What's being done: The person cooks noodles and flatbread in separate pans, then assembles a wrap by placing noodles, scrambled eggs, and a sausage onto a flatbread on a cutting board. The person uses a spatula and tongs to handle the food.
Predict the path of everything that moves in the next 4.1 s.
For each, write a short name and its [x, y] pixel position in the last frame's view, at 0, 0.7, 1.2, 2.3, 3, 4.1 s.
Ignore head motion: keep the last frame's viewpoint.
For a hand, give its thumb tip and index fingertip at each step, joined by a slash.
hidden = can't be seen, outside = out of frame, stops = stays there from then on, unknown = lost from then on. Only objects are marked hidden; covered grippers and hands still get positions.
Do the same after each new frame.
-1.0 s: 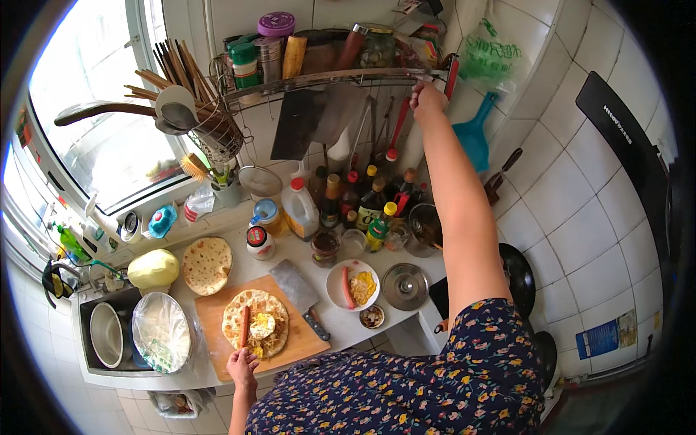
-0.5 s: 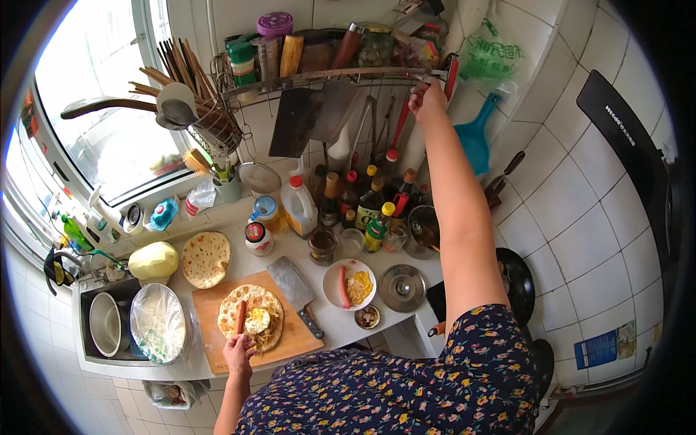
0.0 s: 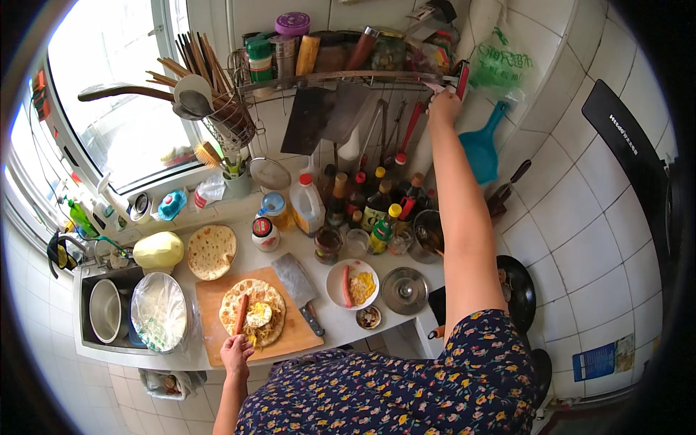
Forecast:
folded pink and white plastic bag: [434, 88] [380, 174] [255, 290] [161, 365] [167, 387] [196, 333]
left hand: [241, 335]/[241, 336] [282, 273]/[286, 276] [257, 303]/[258, 288] [168, 366]/[164, 360] [178, 382]/[175, 378] outside
right hand: [447, 89]/[436, 94] [422, 194]/[412, 199] [294, 236]/[298, 243] outside [372, 111]/[362, 111] [206, 333]/[207, 323]

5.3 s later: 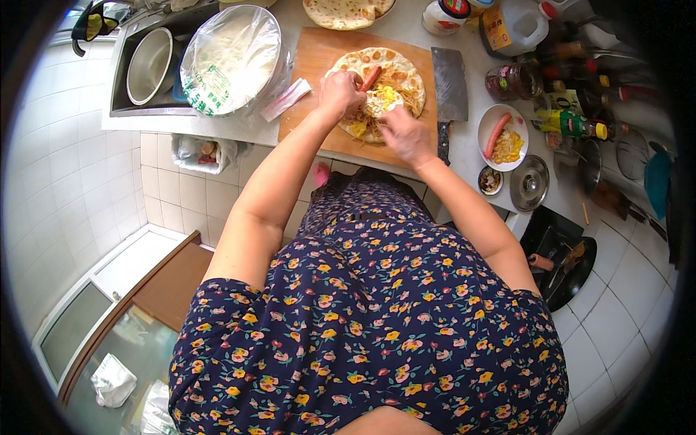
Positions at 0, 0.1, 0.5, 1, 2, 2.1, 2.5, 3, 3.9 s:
reddish sausage: [369, 82] [368, 81] [360, 68] [393, 101] [391, 93] [391, 91] hidden hidden hidden
round flatbread with noodle filling: [380, 94] [380, 94] [380, 94] [380, 94] [376, 84] [374, 82] [372, 76] stops
fried egg: [384, 101] [384, 101] [389, 100] [391, 100] [390, 88] [388, 85] [384, 84] hidden hidden
left hand: [361, 95]/[357, 84] [362, 94]/[357, 83] [353, 80]/[349, 77] [375, 106]/[381, 101] [369, 113]/[376, 100] [370, 108]/[375, 97] [371, 103]/[372, 85] [376, 117]/[385, 94] [373, 96]/[380, 75]
right hand: [386, 124]/[387, 117] [375, 132]/[373, 127] [367, 116]/[363, 109] [414, 135]/[418, 127] [400, 114]/[410, 113] [395, 119]/[405, 108] [389, 102]/[391, 89] [390, 88]/[395, 83] [396, 96]/[389, 71]

